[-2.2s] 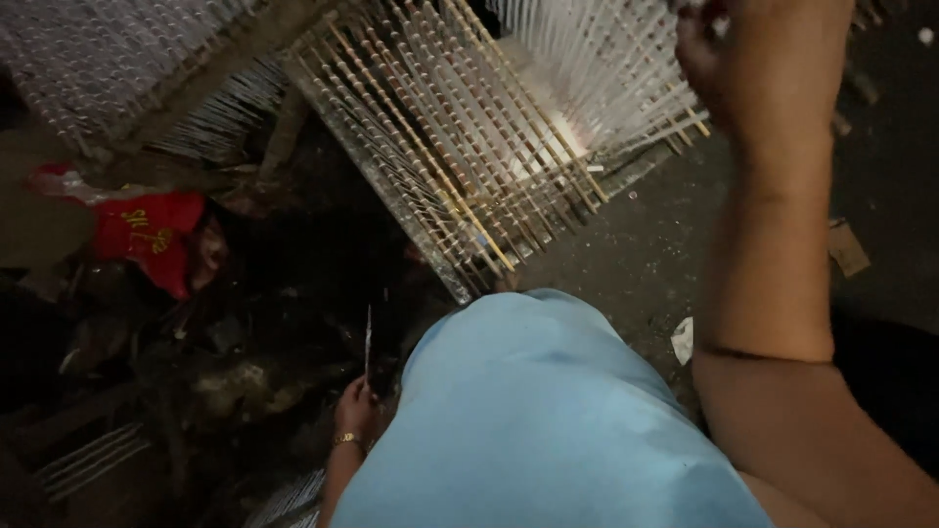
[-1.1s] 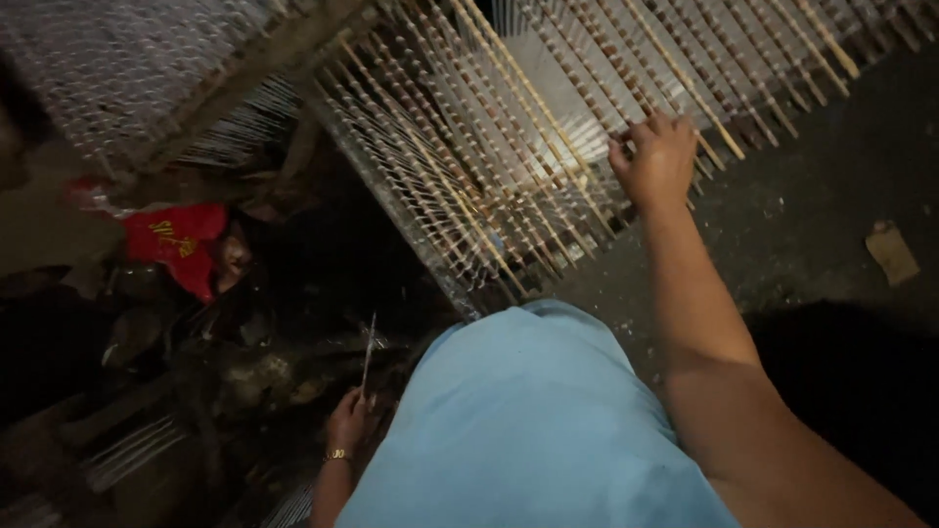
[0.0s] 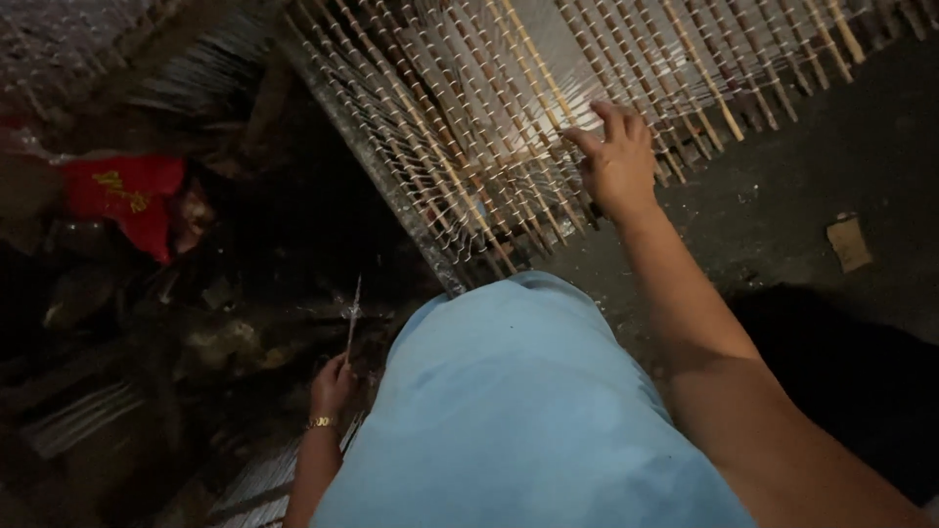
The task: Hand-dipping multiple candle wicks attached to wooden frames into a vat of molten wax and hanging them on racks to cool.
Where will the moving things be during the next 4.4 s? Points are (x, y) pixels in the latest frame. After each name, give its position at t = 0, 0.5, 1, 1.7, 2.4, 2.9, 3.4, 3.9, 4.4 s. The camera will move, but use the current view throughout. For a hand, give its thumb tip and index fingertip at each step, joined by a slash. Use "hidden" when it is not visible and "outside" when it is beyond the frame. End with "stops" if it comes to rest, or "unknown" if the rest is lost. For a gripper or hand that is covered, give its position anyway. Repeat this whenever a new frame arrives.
right hand: (592, 151)/(567, 133) (598, 134)/(565, 100) (600, 136)/(570, 121) (601, 165)/(578, 155) (621, 156)/(582, 127) (605, 176)/(586, 160) (604, 188)/(593, 182) (597, 180)/(561, 158) (596, 171)/(558, 151)

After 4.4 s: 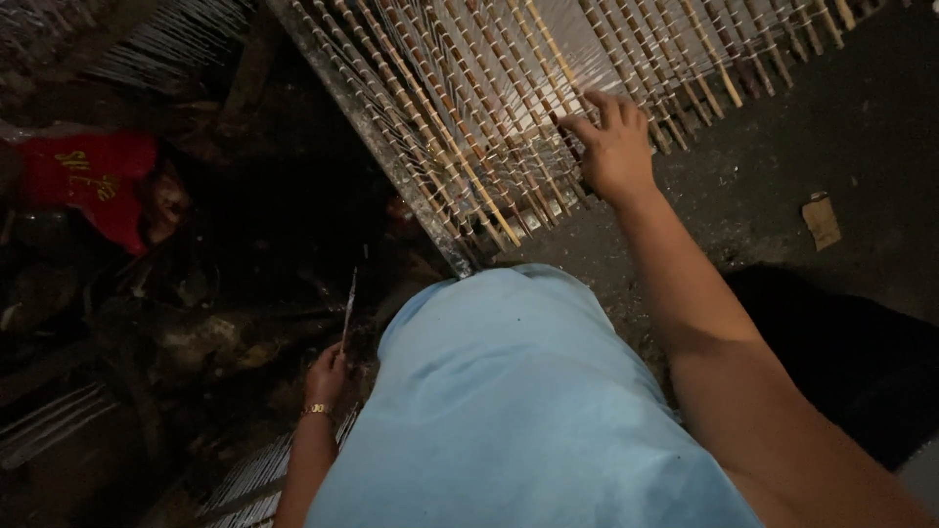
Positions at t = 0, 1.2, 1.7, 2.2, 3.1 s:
wax-coated stick: (348, 315) (349, 309) (299, 284) (242, 254) (355, 36)
bunch of yellow and brown rods with wicks: (543, 65) (545, 36) outside (534, 10) outside
right hand: (599, 137)/(562, 116) (555, 124)/(555, 116) (558, 117)/(567, 113) (568, 108)/(575, 103) outside

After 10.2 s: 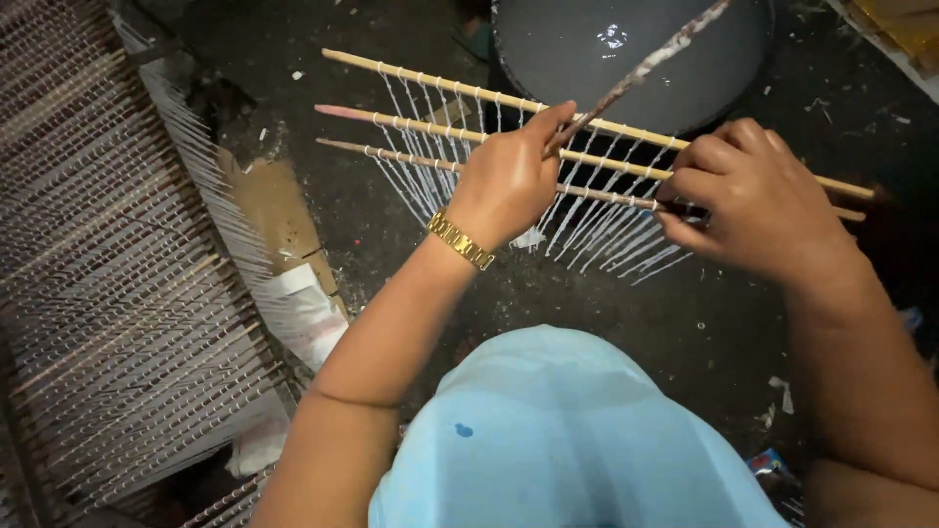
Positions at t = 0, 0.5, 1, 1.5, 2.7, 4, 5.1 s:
wax-coated stick: (602, 106) (394, 73) (398, 37) (421, 19) (437, 33) (438, 35) (412, 222)
bunch of yellow and brown rods with wicks: (594, 158) (593, 113) (580, 76) (559, 75) hidden (608, 94) outside
left hand: (541, 156)/(564, 106) (423, 113)/(442, 77) (390, 94)/(409, 49) (378, 89)/(400, 39) (390, 68)/(388, 56) (411, 56)/(402, 33) (405, 244)/(403, 247)
right hand: (669, 214)/(676, 197) (694, 179)/(699, 163) (711, 163)/(717, 142) (694, 179)/(701, 153) unknown

